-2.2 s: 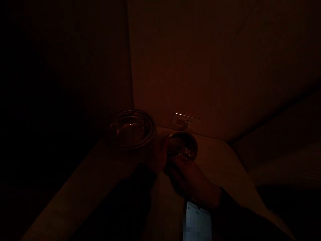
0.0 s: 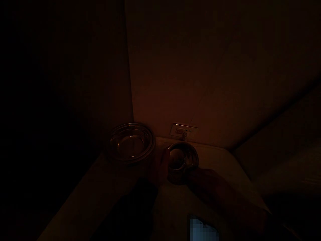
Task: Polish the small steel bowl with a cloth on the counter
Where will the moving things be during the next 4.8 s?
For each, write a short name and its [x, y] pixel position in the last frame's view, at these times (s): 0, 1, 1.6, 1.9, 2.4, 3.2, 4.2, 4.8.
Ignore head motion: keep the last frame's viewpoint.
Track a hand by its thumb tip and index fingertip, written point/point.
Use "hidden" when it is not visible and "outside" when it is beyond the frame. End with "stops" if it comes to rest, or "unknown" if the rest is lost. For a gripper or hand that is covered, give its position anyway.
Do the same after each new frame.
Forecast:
dark blue-green cloth: [191, 178] [180, 178] [176, 177] [187, 177] [187, 175] [184, 177] [190, 176] [184, 178]
right hand: [197, 187]/[184, 178] [182, 182]/[171, 174] [175, 183]/[164, 175] [187, 181]/[176, 177] [186, 180]/[176, 177] [185, 181]/[176, 177] [189, 181]/[179, 171] [184, 187]/[175, 176]

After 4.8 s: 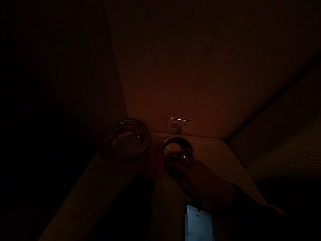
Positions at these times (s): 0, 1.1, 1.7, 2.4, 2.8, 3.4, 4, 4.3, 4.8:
small steel bowl: [178, 156] [175, 156] [176, 155] [175, 156] [181, 170] stops
dark blue-green cloth: [180, 170] [174, 170] [174, 159] [178, 177] [186, 164] [187, 145] [189, 132] [189, 131] [189, 135]
right hand: [180, 178]/[171, 169] [169, 176]/[160, 165] [172, 156]/[164, 149] [173, 164]/[160, 160] [191, 147]/[185, 142] [192, 131]/[188, 122] [199, 127]/[194, 117] [203, 116]/[192, 120] [207, 111]/[197, 117]

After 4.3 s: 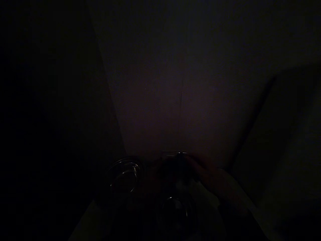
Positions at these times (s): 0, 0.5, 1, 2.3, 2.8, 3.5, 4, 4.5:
dark blue-green cloth: [176, 169] [177, 173] [180, 173] [180, 179] [186, 172] [176, 168] [171, 173] [176, 177]
left hand: [174, 172]/[172, 159] [168, 169]/[165, 160] [170, 170]/[160, 155] [157, 158]/[156, 158] [150, 158]/[161, 162] [152, 160]/[143, 148] [147, 161]/[146, 159] [173, 167]/[173, 162]
right hand: [184, 156]/[178, 158] [186, 151]/[182, 153] [188, 153]/[183, 151] [189, 159]/[183, 157] [194, 147]/[185, 148] [195, 151]/[201, 137] [188, 165]/[185, 164] [181, 163]/[175, 160]

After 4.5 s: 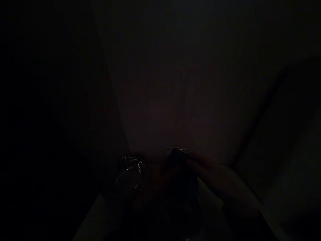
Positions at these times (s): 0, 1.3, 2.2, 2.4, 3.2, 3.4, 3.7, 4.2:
small steel bowl: [180, 212] [180, 212] [167, 203] [167, 203] [168, 201] [167, 203] stops
dark blue-green cloth: [181, 173] [208, 180] [191, 199] [192, 199] [176, 207] [181, 206] [180, 210] [175, 216]
left hand: [177, 162]/[177, 159] [160, 194]/[163, 197] [154, 187]/[161, 183] [156, 187]/[163, 182] [155, 189]/[162, 183] [157, 188]/[165, 183] [156, 187]/[165, 183] [153, 185]/[162, 183]
right hand: [185, 158]/[179, 156] [212, 186]/[205, 172] [191, 214]/[183, 200] [188, 217]/[177, 203] [171, 234]/[160, 210] [178, 230]/[169, 206] [178, 237]/[168, 209] [174, 236]/[163, 218]

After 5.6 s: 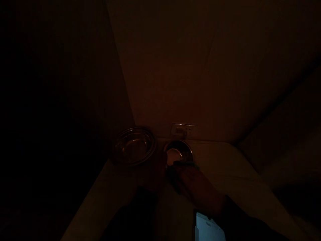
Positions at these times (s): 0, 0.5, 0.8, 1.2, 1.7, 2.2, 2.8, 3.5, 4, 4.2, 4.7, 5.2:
small steel bowl: hidden [176, 160] [177, 161] [177, 162] [179, 166] [180, 166] [180, 166] [181, 161] stops
dark blue-green cloth: [180, 173] [194, 162] [194, 164] [195, 166] [180, 177] [186, 177] [187, 175] [186, 172] [185, 172] [186, 170] [191, 172] [188, 174]
right hand: [177, 181]/[170, 170] [194, 180]/[184, 171] [194, 177]/[188, 173] [192, 181]/[185, 167] [175, 191]/[167, 177] [185, 192]/[173, 179] [186, 189]/[174, 178] [186, 184]/[175, 173] [184, 187]/[176, 176] [188, 189]/[178, 173] [194, 178]/[189, 169] [197, 179]/[179, 172]

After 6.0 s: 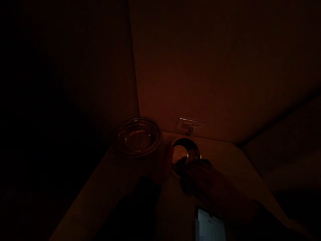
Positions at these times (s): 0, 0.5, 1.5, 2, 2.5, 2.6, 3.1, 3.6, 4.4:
dark blue-green cloth: [193, 173] [183, 172] [194, 175] [184, 175] [182, 173] [185, 175] [186, 175] [182, 174] [193, 178]
left hand: [170, 145]/[175, 142] [166, 147]/[169, 144] [169, 147]/[174, 147] [170, 147]/[174, 147] [168, 148]/[172, 147] [168, 148]/[172, 149] [169, 146]/[174, 147] [172, 151]/[175, 147] [172, 147]/[179, 147]
right hand: [197, 182]/[183, 170] [174, 181]/[168, 163] [191, 183]/[180, 171] [178, 182]/[172, 165] [175, 181]/[170, 165] [182, 183]/[174, 167] [182, 183]/[173, 170] [175, 179]/[170, 163] [190, 185]/[179, 172]

